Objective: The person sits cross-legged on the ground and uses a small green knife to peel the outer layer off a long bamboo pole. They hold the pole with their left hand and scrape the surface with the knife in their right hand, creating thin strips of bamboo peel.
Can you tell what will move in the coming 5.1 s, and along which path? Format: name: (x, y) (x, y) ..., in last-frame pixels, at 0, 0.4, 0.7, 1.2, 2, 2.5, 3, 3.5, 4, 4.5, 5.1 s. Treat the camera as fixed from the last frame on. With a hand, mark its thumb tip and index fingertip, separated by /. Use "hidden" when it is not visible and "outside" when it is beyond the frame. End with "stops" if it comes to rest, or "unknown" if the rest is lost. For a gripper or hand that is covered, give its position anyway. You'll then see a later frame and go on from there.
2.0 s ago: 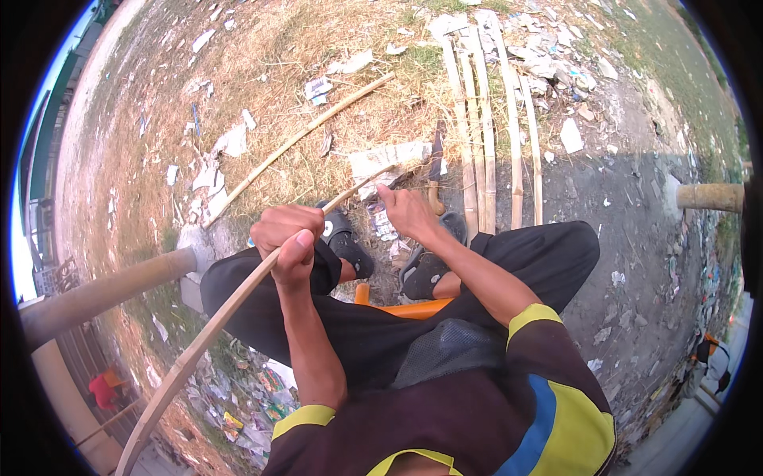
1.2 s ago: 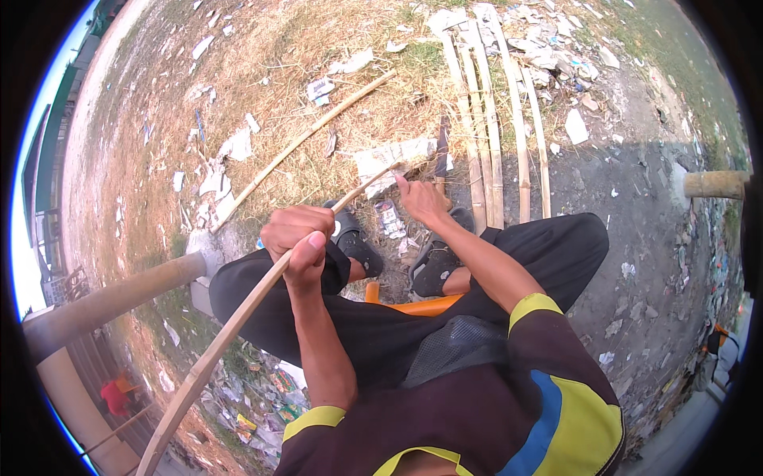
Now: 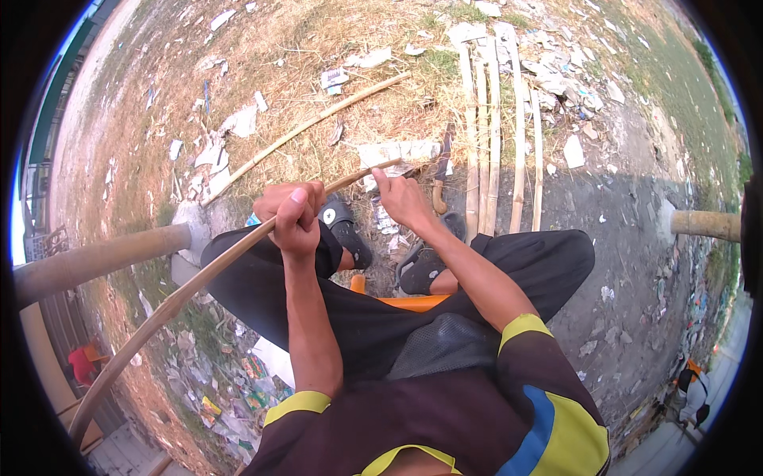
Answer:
long split bamboo pole: (265, 228) (269, 228) (272, 228) (271, 229) (283, 234) (285, 233) (287, 231) (281, 228) (288, 249) (286, 242) (282, 233)
small green knife: (373, 170) (378, 172) (390, 171) (394, 171) (375, 174) (405, 174) (410, 175) (381, 176) (391, 187) (394, 182) (396, 172)
left hand: (297, 195)/(298, 223) (303, 197)/(300, 225) (310, 197)/(304, 224) (310, 198)/(303, 224) (328, 220)/(308, 229) (329, 223)/(308, 229) (327, 222)/(306, 230) (325, 207)/(307, 226) (340, 236)/(312, 238) (337, 232)/(312, 235) (325, 223)/(306, 230)
right hand: (381, 173)/(391, 201) (381, 177)/(391, 204) (392, 177)/(399, 200) (396, 177)/(403, 199) (385, 177)/(386, 203) (409, 174)/(415, 198) (414, 179)/(421, 195) (388, 179)/(390, 200) (395, 184)/(404, 206) (397, 185)/(403, 205) (398, 174)/(403, 196)

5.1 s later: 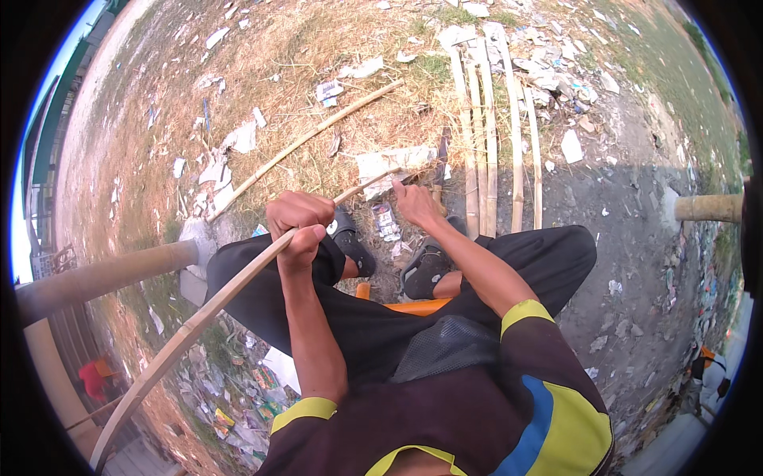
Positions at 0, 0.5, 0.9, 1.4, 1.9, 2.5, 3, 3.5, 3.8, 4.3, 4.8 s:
long split bamboo pole: (279, 244) (267, 240) (262, 241) (256, 240) (249, 233) (235, 238) (235, 221) stops
small green knife: (392, 178) (395, 177) (390, 175) (412, 180) (366, 181) (355, 186) (361, 175) (367, 176) (369, 175) (384, 172) (381, 173)
left hand: (319, 232)/(302, 240) (307, 226)/(293, 238) (301, 225)/(288, 236) (293, 220)/(283, 238) (266, 193)/(281, 224) (224, 205)/(260, 224) (228, 188)/(263, 210) (231, 189)/(266, 212) (234, 190)/(268, 215) (236, 189)/(270, 214) (229, 188)/(263, 213)
right hand: (394, 181)/(401, 202) (399, 177)/(406, 197) (395, 175)/(404, 195) (410, 182)/(421, 196) (371, 183)/(378, 205) (359, 187)/(370, 204) (369, 186)/(381, 204) (372, 187)/(383, 202) (374, 177)/(385, 195) (387, 174)/(397, 191) (383, 176)/(393, 193)

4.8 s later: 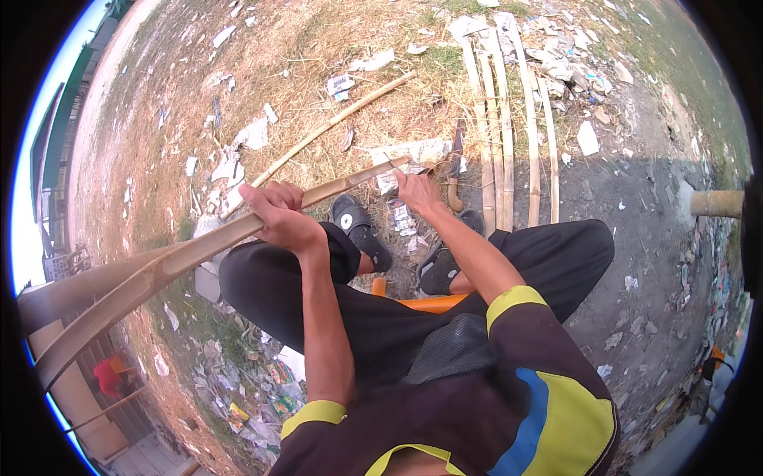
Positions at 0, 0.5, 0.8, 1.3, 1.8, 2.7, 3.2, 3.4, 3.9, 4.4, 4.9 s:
long split bamboo pole: (248, 224) (255, 225) (246, 225) (250, 234) (262, 230) (258, 226) (246, 220) (251, 223) (254, 228) (244, 223) (245, 228)
small green knife: (395, 168) (397, 166) (402, 162) (414, 166) (374, 177) (367, 182) (365, 178) (385, 174) (401, 177) (396, 166) (388, 172)
left hand: (239, 190)/(274, 214) (248, 187)/(280, 215) (239, 190)/(270, 216) (246, 189)/(275, 218) (269, 185)/(287, 220) (257, 185)/(287, 216) (247, 188)/(275, 217) (250, 184)/(279, 212) (251, 183)/(279, 215) (245, 185)/(270, 215) (243, 187)/(270, 215)
right hand: (396, 171)/(408, 188) (399, 169)/(409, 184) (403, 164)/(412, 178) (420, 161)/(429, 173) (383, 179)/(389, 198) (373, 187)/(380, 202) (375, 189)/(386, 204) (391, 176)/(401, 196) (404, 180)/(413, 201) (400, 173)/(412, 190) (393, 174)/(405, 189)

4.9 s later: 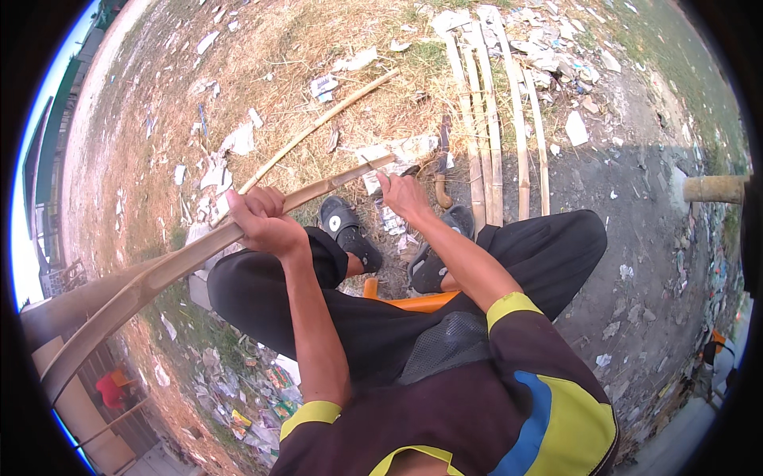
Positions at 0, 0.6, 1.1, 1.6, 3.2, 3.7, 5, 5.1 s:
long split bamboo pole: (229, 232) (229, 229) (238, 231) (255, 240) (254, 234) (264, 235) (251, 229) (255, 237)
small green knife: (374, 169) (404, 166) (384, 168) (361, 184) (363, 180) (373, 175) (390, 166) (389, 170)
left hand: (225, 191)/(254, 218) (230, 191)/(257, 218) (250, 189)/(267, 220) (289, 212)/(284, 227) (282, 197)/(281, 224) (298, 203)/(289, 225) (288, 206)/(282, 222) (289, 204)/(283, 222)
right hand: (380, 170)/(392, 185) (410, 172)/(418, 186) (389, 166)/(396, 185) (368, 186)/(373, 202) (374, 184)/(386, 205) (382, 178)/(392, 200) (393, 166)/(402, 188) (392, 170)/(401, 190)

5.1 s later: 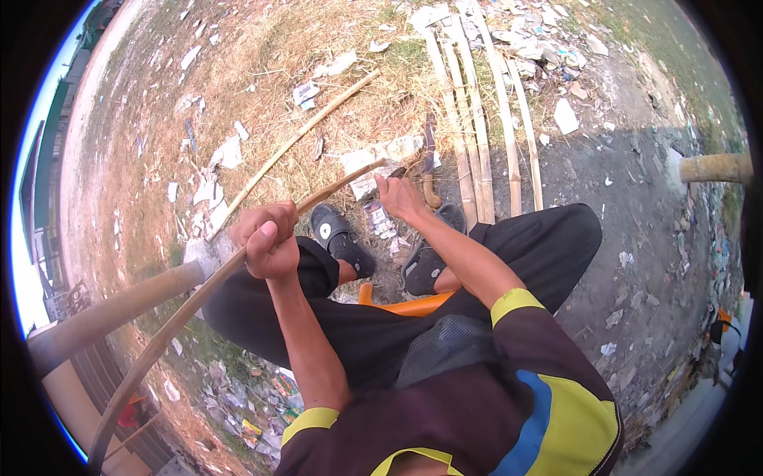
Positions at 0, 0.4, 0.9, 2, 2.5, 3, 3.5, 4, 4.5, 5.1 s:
long split bamboo pole: (237, 258) (222, 249) (217, 256) (225, 246) (236, 250) (247, 253) (246, 246) (245, 247) (238, 249) (233, 246)
small green knife: (376, 174) (368, 160) (399, 173) (385, 160) (371, 170) (374, 173) (366, 178) (359, 178) (374, 168) (383, 162)
left hand: (266, 224)/(265, 240) (253, 215)/(256, 239) (237, 218)/(247, 240) (249, 210)/(256, 233) (242, 239)/(285, 225) (270, 211)/(283, 242) (270, 209)/(279, 239) (268, 209)/(277, 237) (255, 210)/(270, 238) (251, 208)/(265, 236)
right hand: (378, 173)/(390, 193) (374, 166)/(385, 184) (402, 173)/(410, 188) (387, 163)/(396, 176) (378, 168)/(384, 186) (371, 178)/(383, 201) (366, 183)/(378, 207) (366, 180)/(377, 201) (375, 171)/(385, 192) (385, 163)/(394, 181)

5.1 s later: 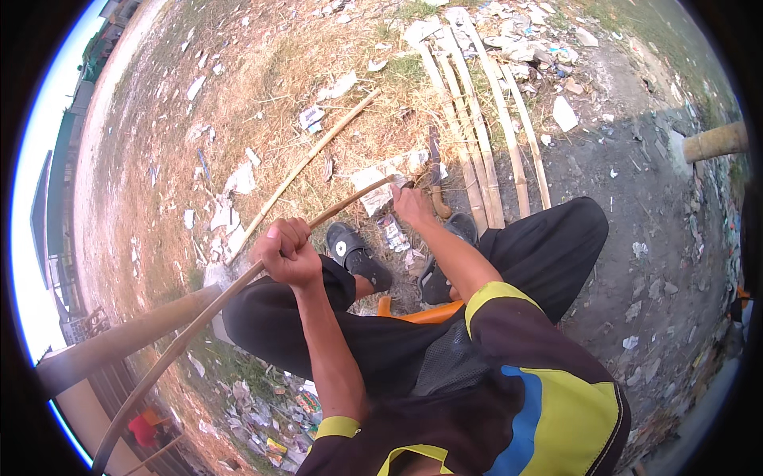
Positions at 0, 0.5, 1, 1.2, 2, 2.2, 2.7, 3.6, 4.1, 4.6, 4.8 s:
long split bamboo pole: (255, 269) (268, 281) (255, 272) (258, 273) (262, 278) (254, 274) (257, 274) (269, 275) stops
small green knife: (392, 183) (410, 193) (389, 191) (398, 190) (403, 191) (393, 187) (390, 187) (373, 206) (382, 199) (384, 195) (375, 200)
left hand: (270, 234)/(285, 259) (279, 242)/(292, 266) (267, 237)/(283, 263) (274, 235)/(289, 261) (272, 237)/(290, 261) (261, 235)/(282, 258) (271, 237)/(285, 264) (294, 249)/(294, 262) stops
right hand: (395, 184)/(404, 201) (411, 191)/(422, 206) (389, 190)/(396, 211) (397, 191)/(405, 209) (401, 190)/(410, 208) (394, 190)/(402, 207) (390, 190)/(402, 208) (375, 207)/(391, 228) (382, 204)/(395, 221) stops

